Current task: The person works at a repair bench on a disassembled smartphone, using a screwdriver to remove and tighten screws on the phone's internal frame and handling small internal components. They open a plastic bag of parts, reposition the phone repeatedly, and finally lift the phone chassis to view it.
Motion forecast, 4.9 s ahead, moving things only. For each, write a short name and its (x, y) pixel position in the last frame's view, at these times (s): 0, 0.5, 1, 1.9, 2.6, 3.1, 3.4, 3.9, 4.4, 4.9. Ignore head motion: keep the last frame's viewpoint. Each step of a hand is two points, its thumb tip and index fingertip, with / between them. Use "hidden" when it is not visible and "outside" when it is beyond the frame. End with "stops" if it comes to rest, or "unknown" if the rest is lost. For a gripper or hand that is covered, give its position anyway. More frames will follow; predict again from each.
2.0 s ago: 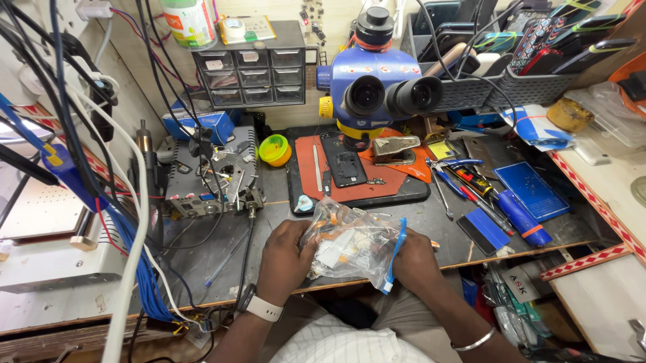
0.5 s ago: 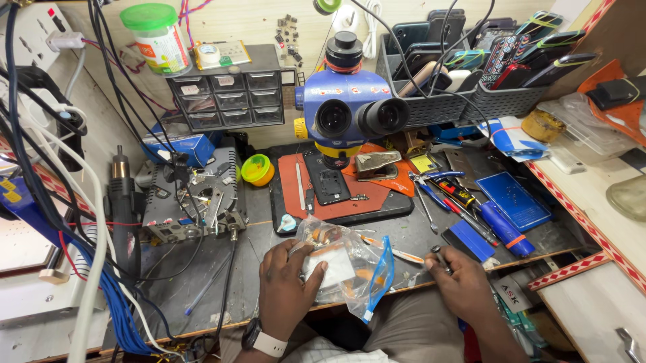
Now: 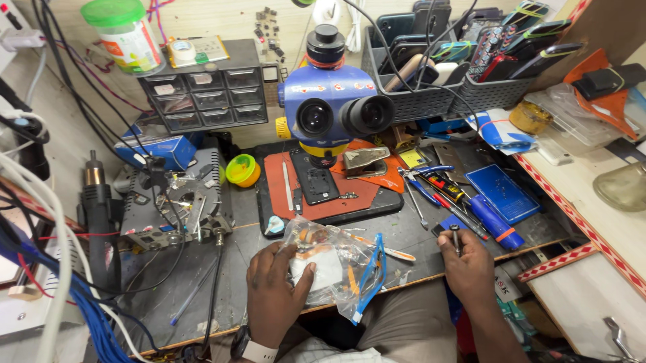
clear zip bag of parts: (336, 264) (334, 269) (329, 266) (331, 265) (327, 269) (326, 265) (321, 263) (327, 263) (324, 264) (305, 260)
silver precision screwdriver: (456, 240) (403, 275) (380, 266) (375, 269) (386, 256) (372, 259) (363, 256) (404, 231) (422, 229) (417, 233)
left hand: (313, 266)/(293, 248) (315, 274)/(293, 252) (321, 284)/(287, 250) (319, 279)/(290, 248) (315, 282)/(288, 253) (314, 278)/(288, 250) (314, 277)/(287, 249) (313, 275)/(287, 247) (311, 271)/(289, 250) (372, 278)/(366, 265)
right hand: (441, 237)/(442, 236) (392, 278)/(387, 264) (366, 276)/(365, 260) (368, 280)/(373, 279) (372, 268)/(372, 261) (363, 269)/(364, 270) (359, 267)/(361, 267) (389, 240)/(388, 244) (404, 236)/(402, 237) (402, 237)/(401, 237)

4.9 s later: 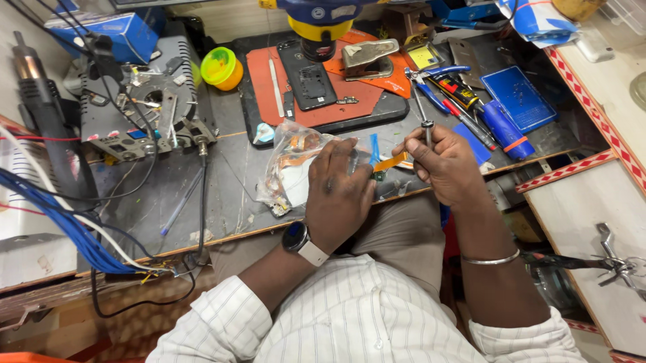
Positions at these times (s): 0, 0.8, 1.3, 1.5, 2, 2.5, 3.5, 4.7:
clear zip bag of parts: (301, 166) (306, 161) (300, 161) (281, 145) (275, 118) (252, 129) stops
silver precision screwdriver: (428, 136) (429, 136) (471, 124) (463, 125) (382, 148) (350, 162) (358, 162) (370, 166)
opened smartphone chassis: hidden hidden hidden (346, 159) (312, 174) (302, 171) (304, 174) (306, 178)
orange flex cable: (391, 162) (396, 167) (380, 156) (353, 132) (278, 66) (292, 82) stops
left hand: (374, 185)/(368, 171) (386, 181)/(376, 172) (367, 168)/(362, 150) (334, 140)/(322, 119) (286, 100)/(264, 85) (305, 200)/(298, 192) (255, 216)/(252, 201) (279, 213)/(272, 211)
right hand: (410, 141)/(409, 141) (404, 139)/(408, 140) (445, 126)/(442, 124) (439, 127)/(436, 127) (359, 157)/(358, 158) (331, 172)/(329, 172) (340, 174)/(340, 175) (353, 176)/(354, 171)

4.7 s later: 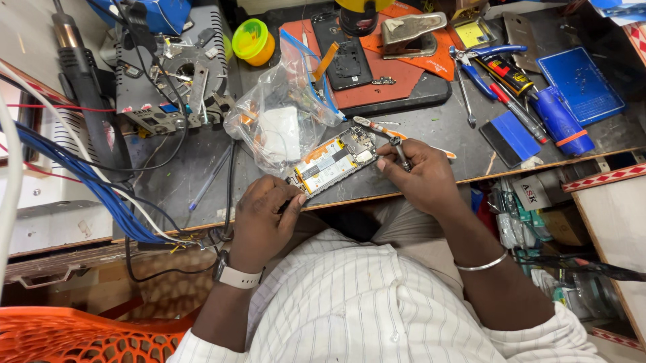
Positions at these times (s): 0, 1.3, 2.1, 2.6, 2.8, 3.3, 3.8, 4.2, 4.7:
silver precision screwdriver: (401, 154) (394, 161) (378, 159) (382, 154) (384, 152) (396, 139) (422, 133) (419, 135) (413, 139)
orange flex cable: (326, 61) (326, 61) (326, 61) (326, 61) (326, 61) (319, 53) (300, 50) (312, 45) (312, 45)
left hand: (304, 197)/(297, 195) (304, 194)/(297, 194) (302, 194)/(294, 194) (270, 181)/(269, 171) (262, 179)/(256, 164) (257, 137)/(252, 143) (244, 136)/(243, 141) (266, 163)/(253, 157) (389, 87)/(384, 80)
right hand: (382, 164)/(383, 158) (380, 160)/(394, 172) (361, 170)/(363, 157) (367, 169)/(368, 159) (369, 168)/(371, 158) (378, 161)/(382, 153) (396, 151)/(403, 144) stops

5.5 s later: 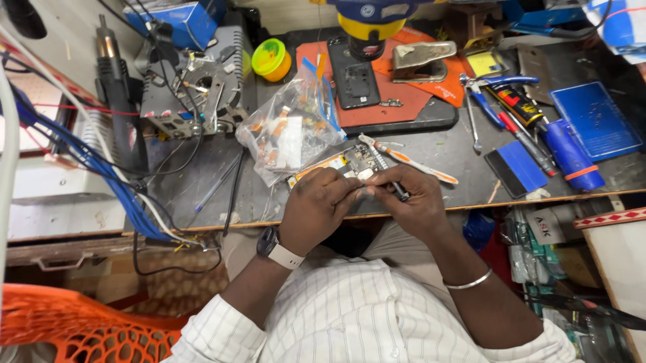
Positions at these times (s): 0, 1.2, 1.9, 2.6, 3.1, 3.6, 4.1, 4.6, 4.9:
silver precision screwdriver: (385, 168) (409, 181) (395, 197) (395, 199) (393, 204) (395, 205) (393, 208) (395, 211) (396, 215)
left hand: (359, 196)/(357, 185) (355, 176)/(354, 169) (354, 177)/(352, 173) (357, 179)/(356, 171) (355, 178)/(356, 170) (358, 181)/(356, 175) (359, 181)/(357, 175) (343, 186)/(340, 182) (329, 200)/(328, 195)
right hand: (370, 191)/(375, 182) (384, 177)/(387, 168) (373, 187)/(379, 180) (375, 188)/(381, 181) (375, 191)/(376, 185) (375, 192)/(379, 187) (375, 193)/(379, 189) (377, 194)/(383, 194) (377, 200)/(381, 195)

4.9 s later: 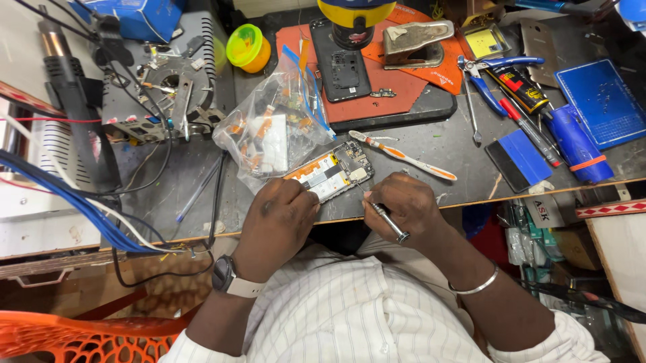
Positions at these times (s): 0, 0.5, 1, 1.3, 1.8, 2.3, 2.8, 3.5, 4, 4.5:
left hand: (316, 208)/(314, 203) (314, 213)/(310, 206) (338, 206)/(328, 186) (343, 196)/(337, 191) (341, 191)/(337, 189) (334, 195)/(331, 193) (340, 198)/(336, 195) stops

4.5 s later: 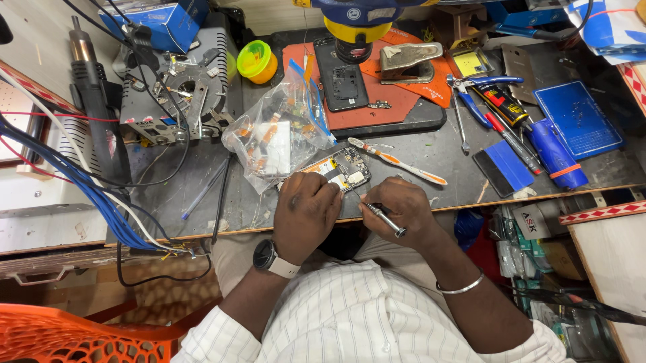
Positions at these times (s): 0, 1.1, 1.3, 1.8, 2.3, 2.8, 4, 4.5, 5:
silver precision screwdriver: (384, 217) (383, 219) (383, 218) (381, 223) (376, 224) (377, 224) (384, 216) (388, 186) (388, 181)
left hand: (341, 195)/(336, 193) (339, 195)/(334, 193) (339, 195)/(334, 193) (338, 195)/(332, 193) (338, 195)/(333, 192) (339, 195)/(332, 193) (339, 195)/(334, 192) (330, 203)/(333, 193) (331, 204)/(332, 193)
right hand: (363, 207)/(366, 202) (361, 208)/(363, 201) (361, 207)/(364, 202) (359, 210)/(362, 205) (357, 209)/(361, 210) (358, 206)/(362, 208) (361, 208)/(362, 199) (364, 192)/(363, 184) (365, 189)/(365, 184)

